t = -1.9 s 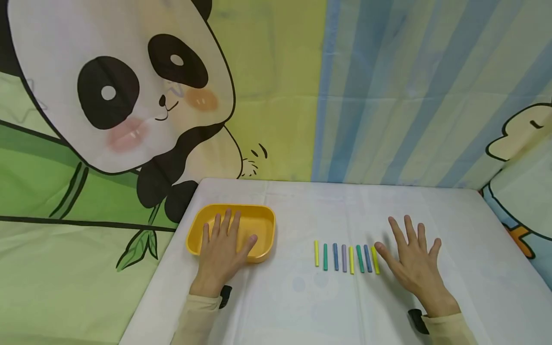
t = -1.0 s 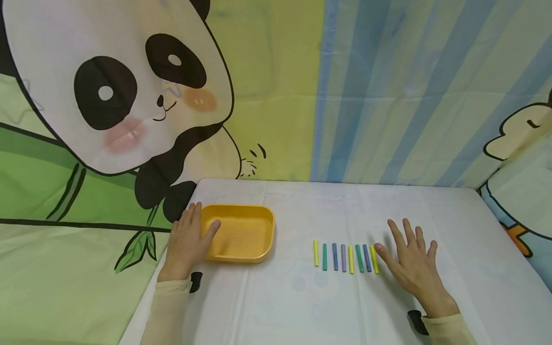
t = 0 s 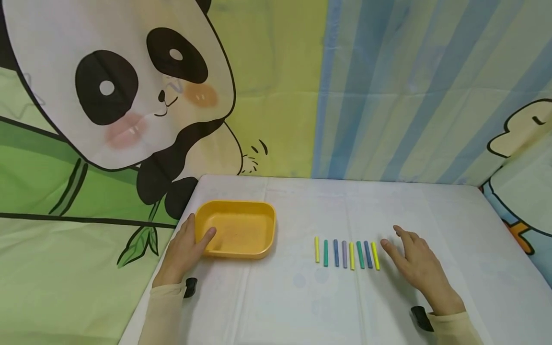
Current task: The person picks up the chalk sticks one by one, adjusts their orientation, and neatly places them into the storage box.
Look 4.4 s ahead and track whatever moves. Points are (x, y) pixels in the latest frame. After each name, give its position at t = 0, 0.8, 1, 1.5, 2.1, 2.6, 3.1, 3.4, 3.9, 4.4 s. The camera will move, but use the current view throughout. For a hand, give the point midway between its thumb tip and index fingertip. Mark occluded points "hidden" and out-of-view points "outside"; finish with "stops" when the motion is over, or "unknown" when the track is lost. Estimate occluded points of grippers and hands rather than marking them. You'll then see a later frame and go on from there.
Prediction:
yellow chalk stick: (375, 256) (375, 256) (375, 256) (375, 256) (375, 257) (376, 256) (375, 256) (376, 256) (374, 248) (358, 239)
left hand: (198, 222) (199, 230) (199, 231) (200, 235) stops
right hand: (389, 236) (384, 243) (381, 244) (377, 248) (376, 251) (376, 251) (375, 252) (375, 251) (373, 243) (357, 233)

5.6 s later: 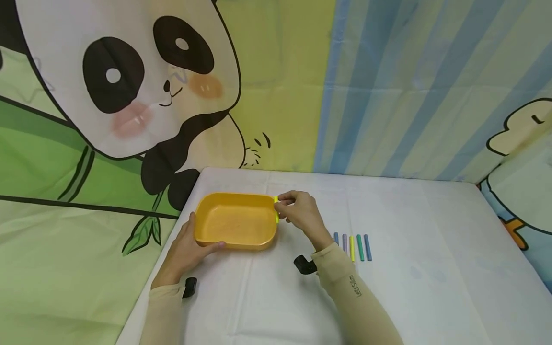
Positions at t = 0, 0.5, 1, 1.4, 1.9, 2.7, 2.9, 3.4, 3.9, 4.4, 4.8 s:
yellow chalk stick: (277, 210) (242, 213) (228, 217) (227, 225) stops
right hand: (274, 204) (238, 209) (225, 215) (224, 223) (223, 226) (224, 226) (224, 227) (226, 222) (227, 212) (236, 202) (252, 201)

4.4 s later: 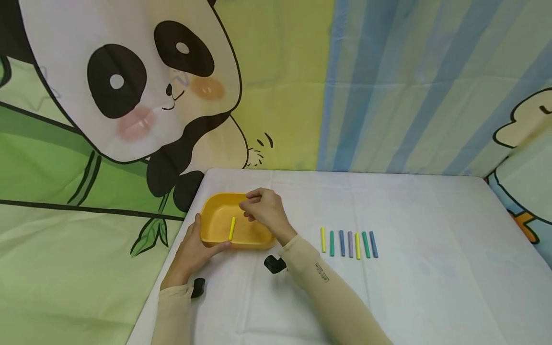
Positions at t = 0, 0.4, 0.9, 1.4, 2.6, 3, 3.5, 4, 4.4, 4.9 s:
right hand: (240, 202) (256, 201) (286, 199) (305, 202) (351, 215) (367, 219) (379, 232) (376, 239) stops

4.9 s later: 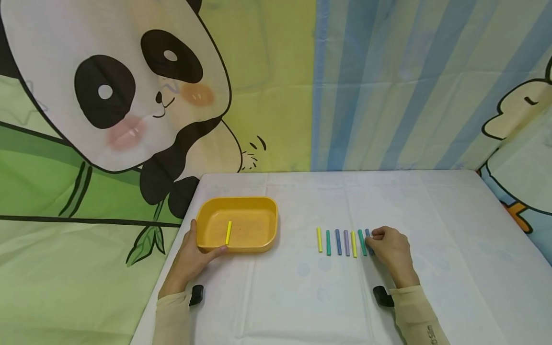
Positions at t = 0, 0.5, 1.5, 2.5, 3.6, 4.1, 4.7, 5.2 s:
blue chalk stick: (369, 241) (369, 241) (358, 232) (312, 221) (270, 220) (254, 219) (243, 222) (236, 227)
right hand: (370, 238) (369, 239) (357, 229) (311, 218) (266, 216) (251, 217) (239, 220) (234, 226)

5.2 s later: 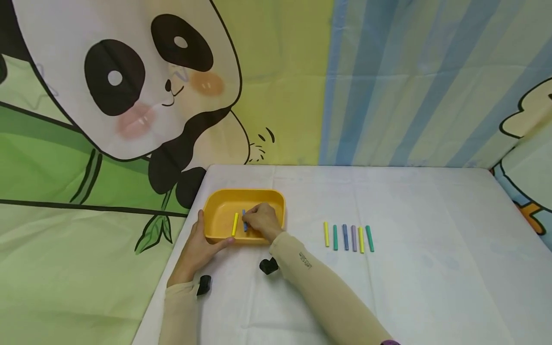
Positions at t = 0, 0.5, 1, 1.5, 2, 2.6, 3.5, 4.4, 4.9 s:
right hand: (242, 219) (239, 222) (238, 223) (238, 222) (240, 218) (246, 211) (266, 200) (307, 203) (329, 207)

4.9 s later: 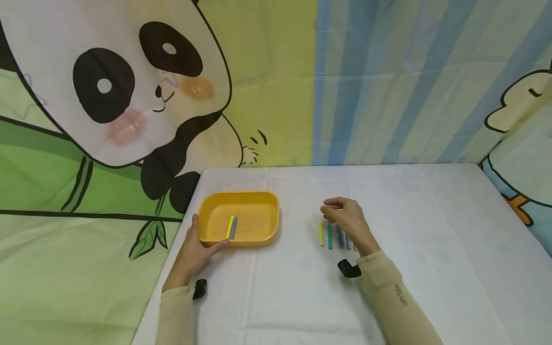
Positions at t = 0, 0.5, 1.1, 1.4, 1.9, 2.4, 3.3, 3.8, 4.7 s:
green chalk stick: (363, 236) (363, 236) (363, 236) (363, 236) (364, 236) (364, 236) (364, 235) (364, 232) (324, 224)
right hand: (321, 206) (343, 207) (363, 221) (365, 228) (364, 231) (364, 233) (363, 233) (362, 229) (323, 219)

